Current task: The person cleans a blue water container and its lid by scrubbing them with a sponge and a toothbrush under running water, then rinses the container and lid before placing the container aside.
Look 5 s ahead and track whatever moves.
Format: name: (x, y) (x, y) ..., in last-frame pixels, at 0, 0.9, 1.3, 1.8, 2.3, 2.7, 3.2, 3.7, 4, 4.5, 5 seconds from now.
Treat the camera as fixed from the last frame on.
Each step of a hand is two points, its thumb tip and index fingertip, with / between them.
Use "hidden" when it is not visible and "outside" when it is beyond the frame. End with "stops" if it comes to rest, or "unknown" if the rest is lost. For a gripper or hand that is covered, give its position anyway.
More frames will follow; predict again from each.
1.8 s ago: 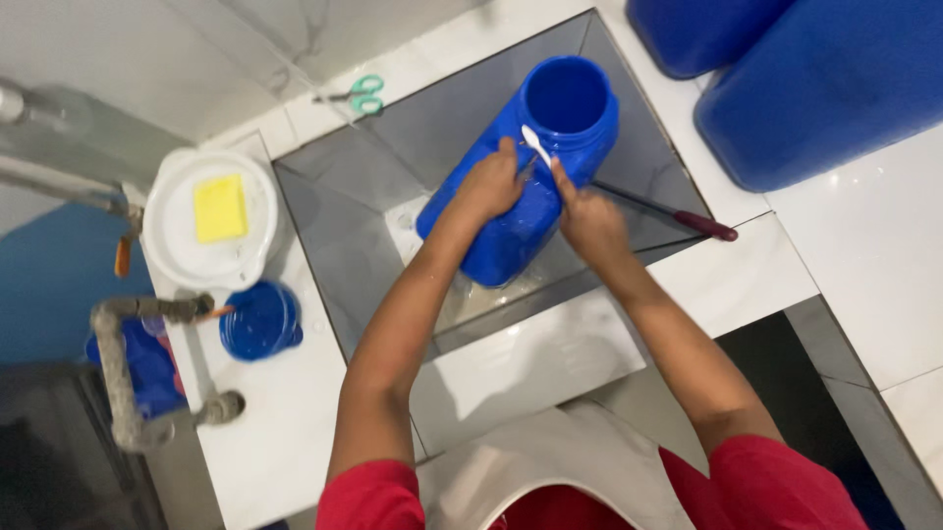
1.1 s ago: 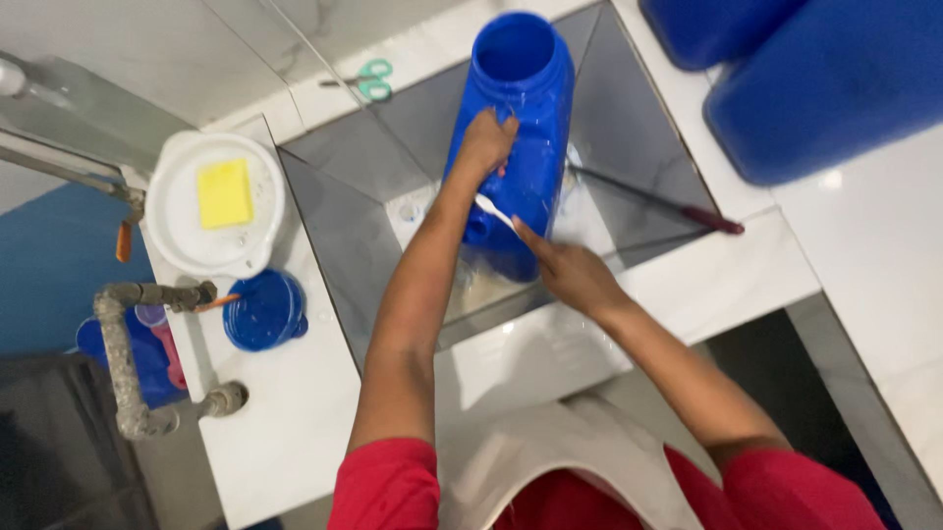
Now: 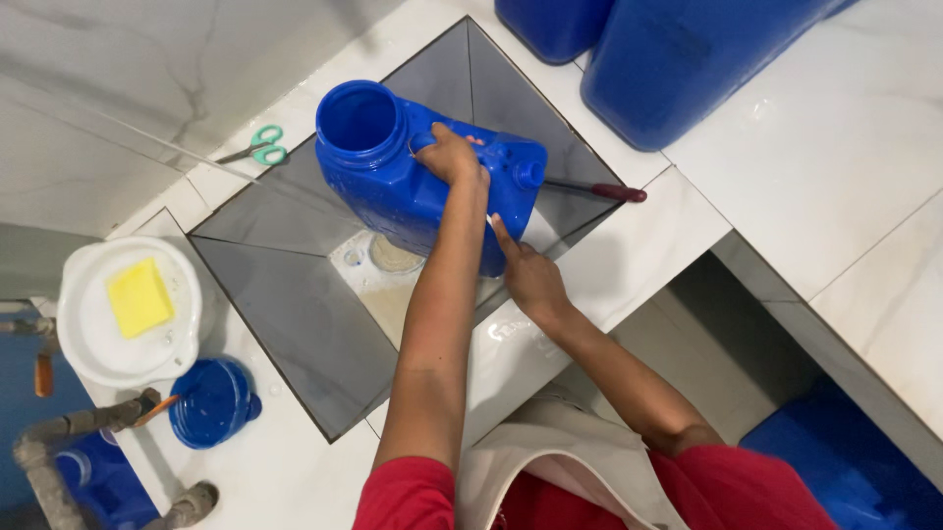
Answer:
blue water container with open wide mouth: (427, 184) (421, 198) (419, 199) (417, 256) (395, 277) (388, 270) (386, 270) (383, 255) (394, 256) (389, 279) (380, 279)
red and white toothbrush: (492, 222) (524, 224) (535, 208) (386, 111) (345, 111) stops
scissors with mint green handles: (256, 149) (256, 149) (256, 149) (256, 149) (256, 149) (256, 149) (256, 149) (256, 149) (256, 149) (292, 174) (323, 173)
left hand: (429, 131)/(434, 136) (417, 148)/(427, 157) (408, 150)/(419, 168) (381, 252)/(373, 256) (336, 279)/(348, 284) (342, 272)/(353, 283) (346, 290)/(353, 297) (326, 217)/(324, 220) (343, 229)/(343, 248) (355, 298)/(347, 301) (316, 270)/(319, 272)
right hand: (525, 277)/(511, 234) (570, 224)/(525, 215) (554, 205)/(515, 206) (423, 114)/(404, 106) (291, 211)/(298, 227) (293, 195)/(291, 208) (276, 189)/(281, 204) (272, 193)/(276, 207) (281, 187)/(281, 191) (280, 198)/(264, 190) (311, 196)/(286, 188)

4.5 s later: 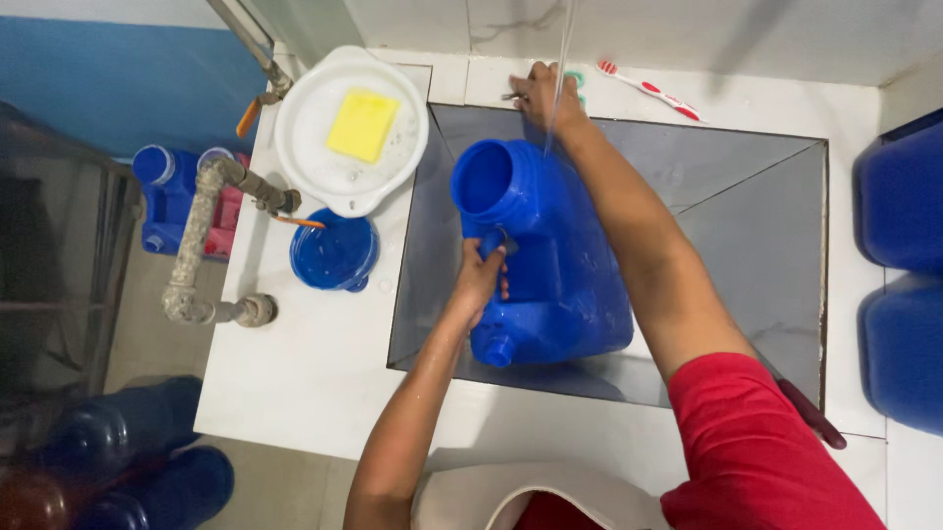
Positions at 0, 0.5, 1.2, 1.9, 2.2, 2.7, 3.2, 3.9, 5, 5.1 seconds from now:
blue water container with open wide mouth: (542, 258) (534, 250) (543, 240) (544, 221) (552, 212) (555, 209) (560, 205) (546, 213) (534, 217) (535, 217)
scissors with mint green handles: (551, 91) (580, 117) (636, 239) (667, 268) (679, 246) (696, 232) (701, 234) (685, 225) (631, 198) (632, 202)
left hand: (503, 246)/(492, 239) (495, 193)/(495, 196) (498, 188)/(479, 185) (512, 176)/(490, 156) (523, 164)/(498, 144) (529, 161)/(499, 140) (534, 161)/(501, 143) (532, 160)/(503, 147) stops
right hand: (521, 102)/(515, 81) (548, 125)/(537, 99) (597, 200)/(606, 207) (658, 244)/(654, 241) (633, 234)/(629, 219) (629, 218)/(623, 205) (635, 221)/(629, 207) (625, 213)/(620, 205) (595, 199)/(602, 201) (590, 207)/(597, 209)

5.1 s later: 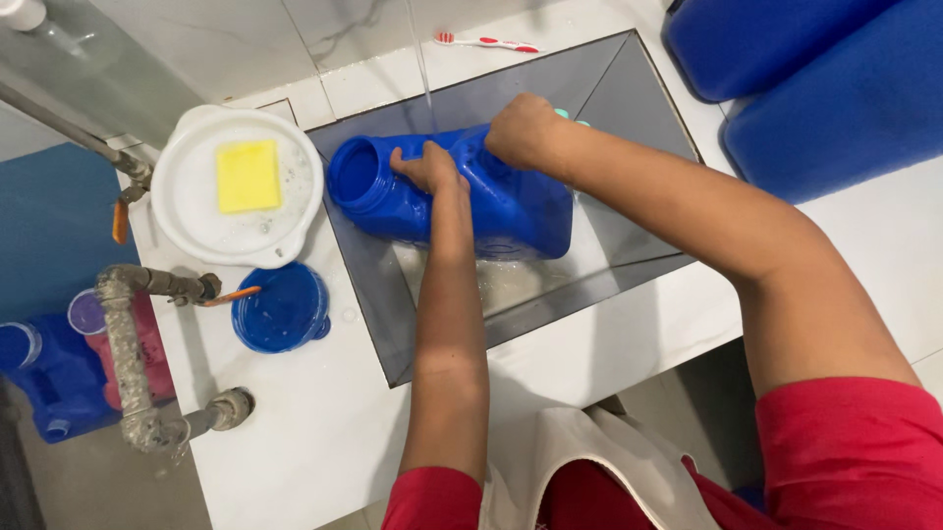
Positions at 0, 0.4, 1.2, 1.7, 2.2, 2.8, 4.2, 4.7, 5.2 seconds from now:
blue water container with open wide mouth: (457, 194) (459, 196) (474, 212) (505, 209) (502, 215) (499, 206) (507, 202) (476, 232) (504, 209)
scissors with mint green handles: (551, 122) (515, 139) (422, 53) stops
left hand: (429, 147)/(396, 150) (430, 152)/(396, 153) (444, 241)/(420, 215) (474, 234)/(452, 200) (466, 236)/(447, 211) (460, 178)/(440, 171) (482, 190)/(459, 188) (410, 232)/(416, 250) (474, 171)/(447, 172)
right hand: (507, 156)/(512, 156) (528, 151)/(517, 143) (425, 84)/(410, 90) (425, 62)/(419, 84) (429, 68)/(432, 89) (450, 101)/(444, 116) (439, 77)/(441, 95) (441, 110)/(447, 115) (430, 105)/(428, 123)

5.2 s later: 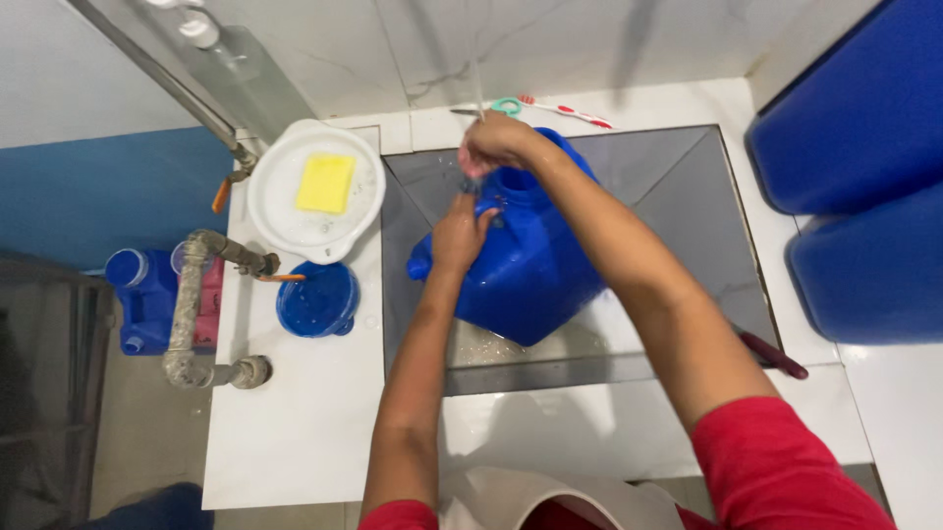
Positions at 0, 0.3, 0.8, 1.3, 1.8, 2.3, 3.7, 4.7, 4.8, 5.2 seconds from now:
blue water container with open wide mouth: (513, 250) (502, 240) (511, 254) (514, 249) (511, 255) (501, 250) (425, 243) (347, 268) (380, 233) (380, 214)
orange valve lever: (221, 194) (221, 194) (193, 192) stops
left hand: (491, 210)/(470, 205) (455, 192)/(454, 203) (216, 171)/(210, 184) (501, 239)/(475, 228) (479, 221)/(467, 207) (477, 209)/(477, 223) (380, 363)/(407, 352) (272, 422)/(303, 393) (298, 403)/(328, 380) (299, 385)/(330, 368)
right hand: (466, 144)/(461, 160) (501, 207)/(477, 175) (523, 219)/(511, 204) (507, 206)/(503, 198) (489, 151)/(486, 154) (480, 225)/(464, 183) (383, 69)/(360, 20) (371, 69)/(389, 52) (374, 81)/(400, 51) (371, 43)/(411, 7)

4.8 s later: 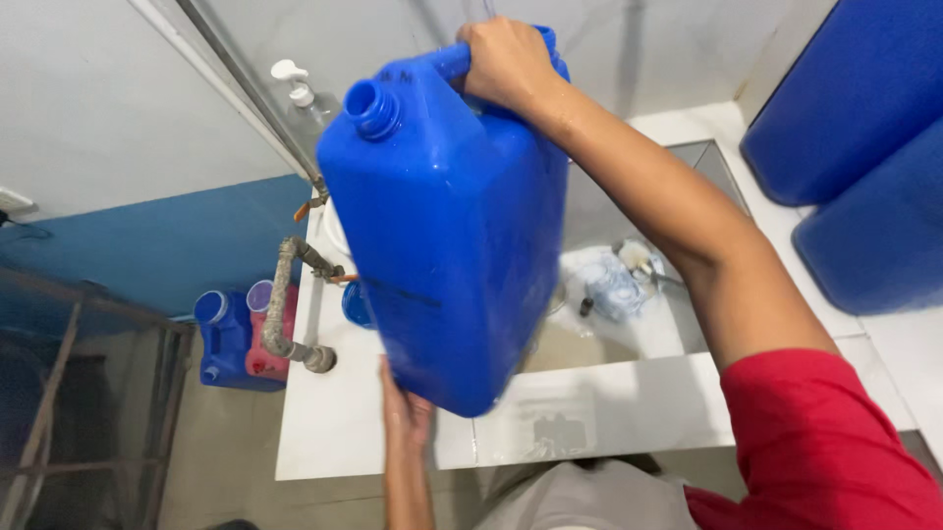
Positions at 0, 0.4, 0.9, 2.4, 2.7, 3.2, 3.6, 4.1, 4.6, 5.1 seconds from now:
blue water container with open wide mouth: (446, 221) (448, 204) (580, 226) (542, 264) (534, 267) (549, 240) (537, 260) (528, 247) (431, 239) (410, 220)
left hand: (369, 379)/(393, 367) (371, 363)/(396, 352) (391, 264)/(383, 236) (522, 256)/(503, 257) (504, 256)/(487, 255) (551, 209)/(533, 187) (517, 221)/(518, 243) (452, 307)/(469, 314) (365, 368)/(394, 368) (327, 377)/(355, 367)
right hand: (450, 98)/(468, 78) (450, 71)/(477, 49) (661, 174)/(658, 151) (523, 165)/(521, 172) (521, 165)/(517, 170) (515, 156)/(511, 165) (526, 205)/(518, 197) (496, 196)/(492, 152) (457, 71)/(467, 50) (448, 69)/(467, 53)

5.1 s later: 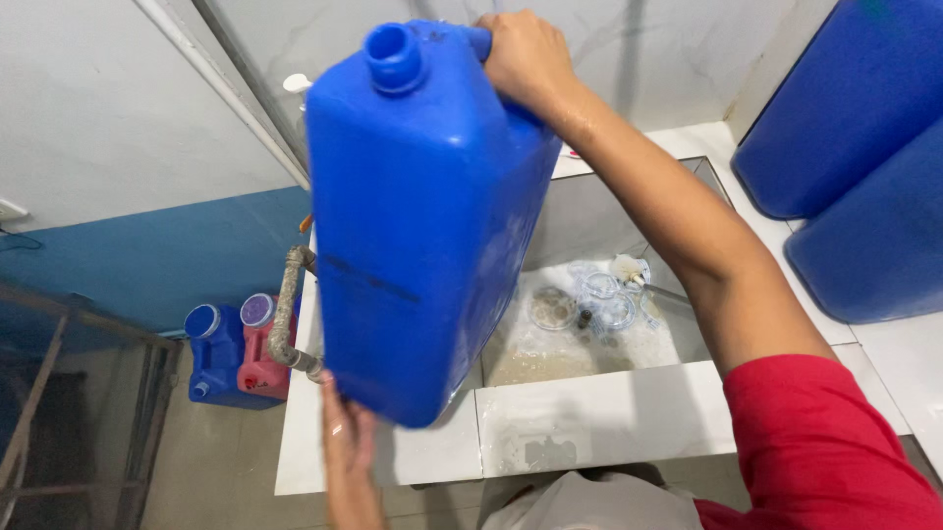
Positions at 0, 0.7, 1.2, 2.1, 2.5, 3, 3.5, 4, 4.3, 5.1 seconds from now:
blue water container with open wide mouth: (427, 221) (452, 268) (440, 252) (448, 228) (508, 225) (621, 180) (635, 190) (564, 262) (546, 260) (553, 249)
left hand: (339, 376)/(365, 368) (357, 384)/(389, 376) (353, 392)/(379, 388) (360, 387)/(380, 379) (315, 360)/(338, 331) (639, 154)/(601, 84) (503, 159)/(478, 139) (550, 256)/(535, 242) (519, 253)/(503, 252) (556, 242)/(532, 233)
right hand: (472, 74)/(490, 59) (484, 93)/(509, 82) (489, 86)/(506, 80) (473, 90)/(499, 79) (602, 139)/(603, 110) (645, 198)/(647, 186) (720, 178)/(743, 174) (552, 231)/(538, 193) (533, 169)/(534, 174) (521, 152)/(518, 161)

